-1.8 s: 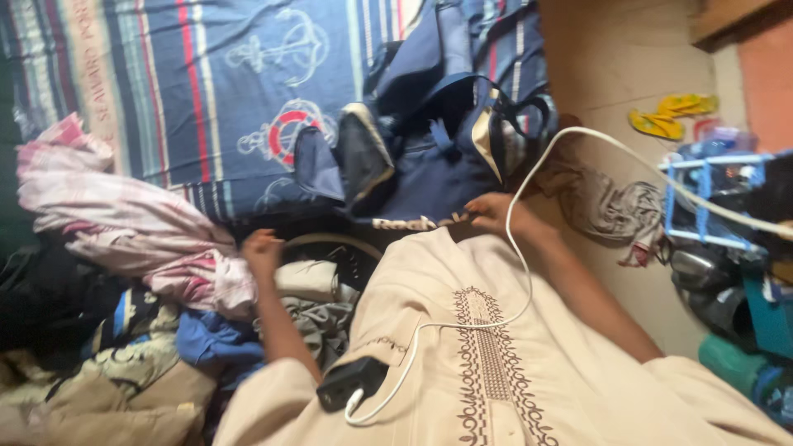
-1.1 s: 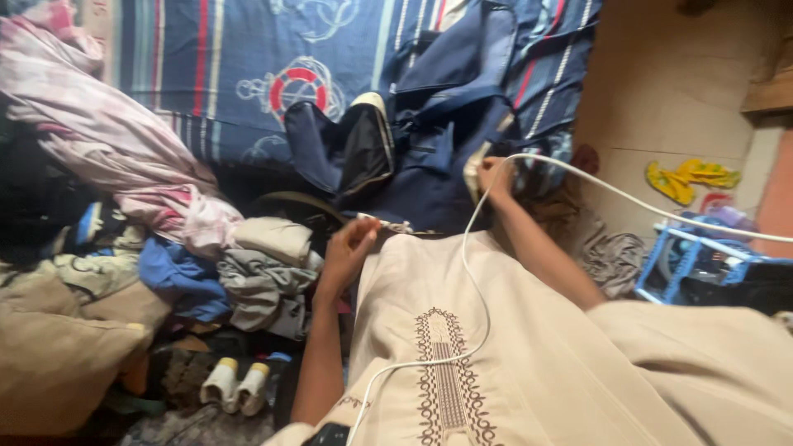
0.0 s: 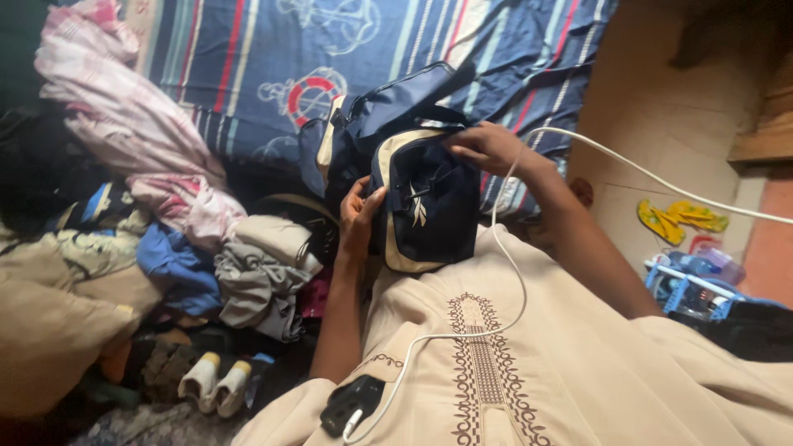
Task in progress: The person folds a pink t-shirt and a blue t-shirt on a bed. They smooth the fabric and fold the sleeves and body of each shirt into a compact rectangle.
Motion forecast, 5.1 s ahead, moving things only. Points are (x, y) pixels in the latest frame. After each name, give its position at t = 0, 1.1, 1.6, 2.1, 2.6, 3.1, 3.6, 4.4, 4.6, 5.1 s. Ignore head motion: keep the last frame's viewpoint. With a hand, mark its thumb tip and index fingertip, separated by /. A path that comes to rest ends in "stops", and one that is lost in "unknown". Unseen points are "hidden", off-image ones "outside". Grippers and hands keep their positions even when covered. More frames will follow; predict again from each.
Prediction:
navy duffel bag with cream trim: (403, 173) (393, 152) (379, 151) (375, 157) (373, 158) (382, 149) (395, 146) (403, 156) (419, 184) (581, 261)
left hand: (381, 190)/(382, 178) (369, 129)/(365, 104) (363, 131)/(369, 109) (380, 156)/(377, 121) (348, 157)/(339, 110) (358, 150)/(349, 110) (373, 161)/(369, 121) (389, 150)/(387, 109) (433, 183)/(434, 136) (488, 183)/(491, 151)
right hand: (454, 153)/(455, 149) (445, 230)/(446, 220) (411, 212)/(399, 204) (379, 146)/(397, 103) (461, 145)/(460, 130) (408, 169)/(405, 158) (434, 151)/(444, 142) (488, 215)/(463, 197) (519, 239)/(496, 230) (665, 367)/(638, 347)

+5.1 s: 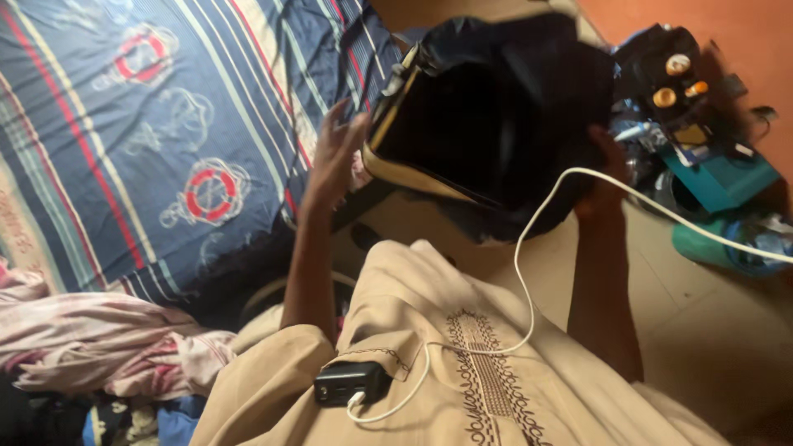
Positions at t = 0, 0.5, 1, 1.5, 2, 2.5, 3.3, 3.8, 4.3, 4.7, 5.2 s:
navy duffel bag with cream trim: (489, 124) (624, 163) (563, 206) (456, 183) (323, 133) (284, 129) (247, 145) (236, 161) (284, 119) outside outside
left hand: (359, 120)/(347, 100) (349, 225)/(335, 222) (377, 214)/(365, 204) (380, 194)/(387, 208) (194, 172)/(221, 150) (334, 167)/(337, 162) (293, 274)/(289, 274) (271, 247)/(275, 254) (274, 148)/(273, 144) outside (262, 91)/(255, 89)
right hand: (596, 129)/(571, 137) (635, 139)/(665, 155) (607, 178)/(627, 191) (464, 150)/(476, 161) (380, 40)/(369, 51) (459, 105)/(457, 103) (317, 172)/(293, 164) (342, 162)/(332, 161) (305, 98)/(283, 88) outside (346, 27)/(320, 8)

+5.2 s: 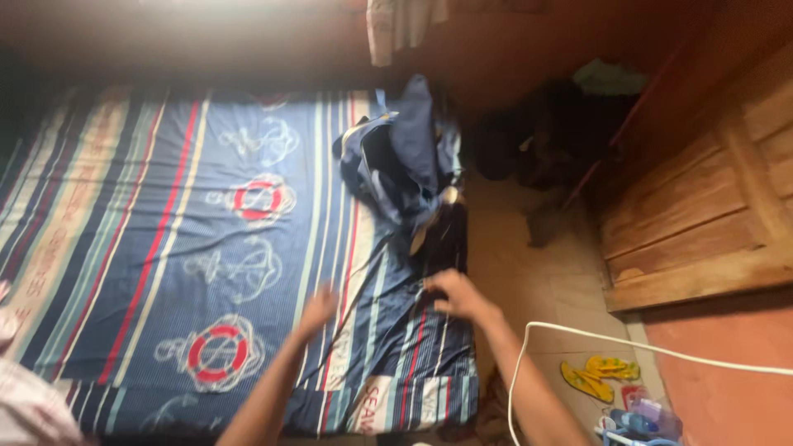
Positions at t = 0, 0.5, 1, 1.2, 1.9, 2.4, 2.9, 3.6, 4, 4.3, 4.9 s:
left hand: (338, 293)/(334, 284) outside outside outside outside outside outside outside outside outside outside
right hand: (435, 306)/(424, 283) (388, 423)/(384, 410) (296, 417)/(295, 410) outside outside outside outside outside outside outside outside

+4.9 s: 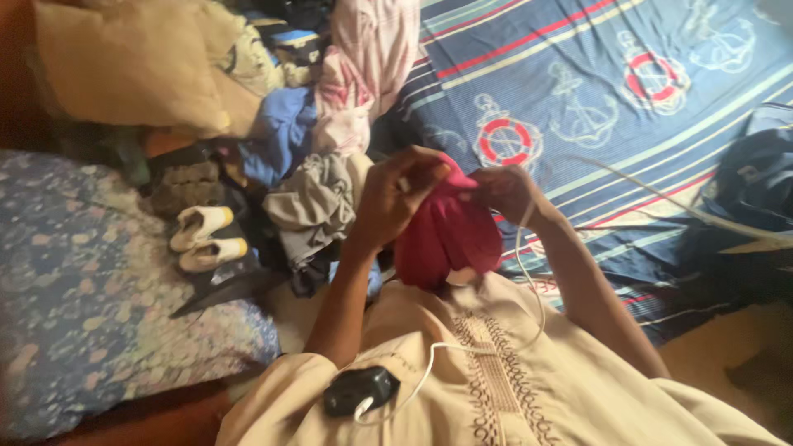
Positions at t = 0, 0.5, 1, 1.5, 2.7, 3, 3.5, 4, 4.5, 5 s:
dark pink V-neck t-shirt: (449, 233) (654, 174) (564, 202) (480, 204) (354, 209) (452, 222) (576, 252) (536, 317) (553, 293) (566, 237)
left hand: (443, 172)/(444, 163) (474, 164)/(471, 153) (504, 202)/(499, 187) (482, 141)/(481, 127) (238, 279)/(227, 234) (426, 279)/(404, 235) (523, 222)/(524, 218) (454, 273)/(462, 260) (525, 194)/(528, 192) (517, 201)/(502, 182)
right hand: (472, 194)/(463, 173) (538, 186)/(544, 168) (558, 186)/(566, 173) (472, 195)/(481, 138) (452, 153)/(459, 124) (479, 182)/(459, 174) (621, 276)/(639, 242) (629, 422)/(627, 413) (669, 349)/(665, 342) (599, 307)/(614, 317)

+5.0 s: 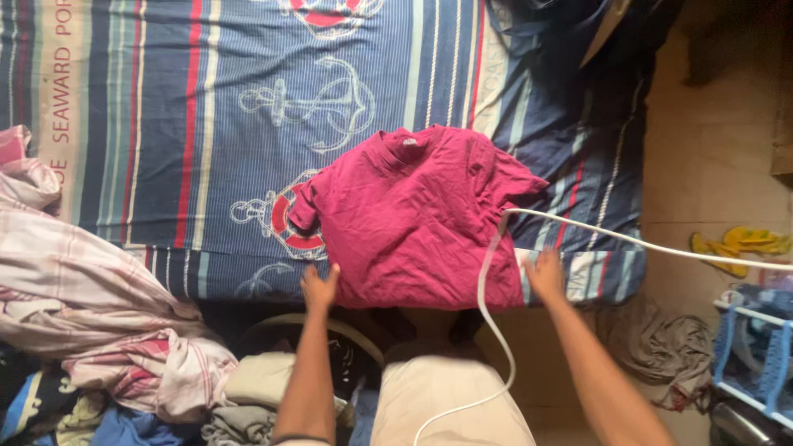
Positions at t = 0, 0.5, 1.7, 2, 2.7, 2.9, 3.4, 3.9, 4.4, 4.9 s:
dark pink V-neck t-shirt: (419, 221) (421, 240) (423, 236) (421, 234) (426, 237) (423, 238) (414, 234) (411, 232) (418, 242) (417, 238)
left hand: (339, 263)/(308, 261) (332, 324)/(327, 327) (308, 245)/(305, 246) (295, 239)/(294, 238) (294, 220)/(276, 213) (291, 203)/(281, 203) (344, 189)/(334, 183) (279, 201)/(271, 204) (306, 264)/(305, 276) (282, 250)/(278, 248)
right hand: (518, 255)/(540, 245) (527, 332)/(528, 333) (557, 218)/(570, 203) (562, 214)/(568, 208) (551, 206)/(555, 200) (555, 179)/(559, 173) (479, 175)/(483, 170) (559, 174)/(570, 177) (531, 246)/(530, 248) (554, 216)/(556, 218)

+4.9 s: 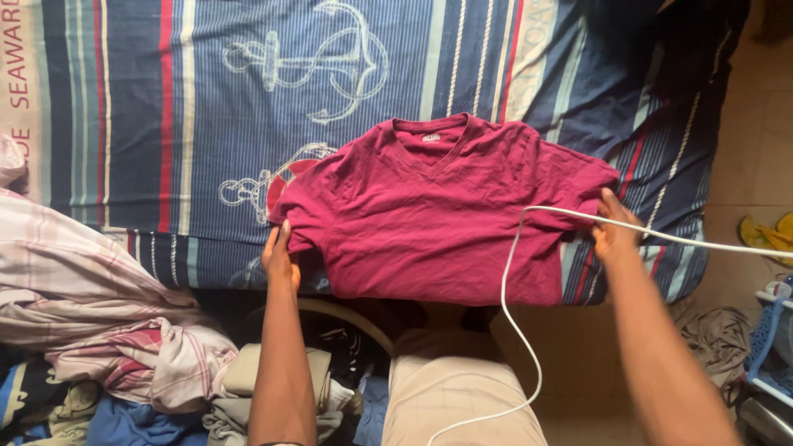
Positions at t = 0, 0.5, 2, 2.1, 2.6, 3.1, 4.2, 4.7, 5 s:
dark pink V-neck t-shirt: (440, 213) (441, 215) (448, 208) (448, 208) (445, 208) (443, 206) (423, 154) (428, 224) (439, 230)
left hand: (287, 227)/(281, 222) (326, 228)/(302, 202) (449, 235)/(448, 219) (454, 251)/(457, 225) (473, 216)/(464, 213) (397, 194)/(389, 193) unknown
right hand: (603, 190)/(603, 192) (561, 177)/(609, 167) (498, 265)/(484, 242) (498, 265)/(485, 243) (529, 255)/(530, 233) (536, 226)/(539, 205) (524, 23)/(519, 23) (521, 250)/(510, 238) (534, 158)/(531, 168)

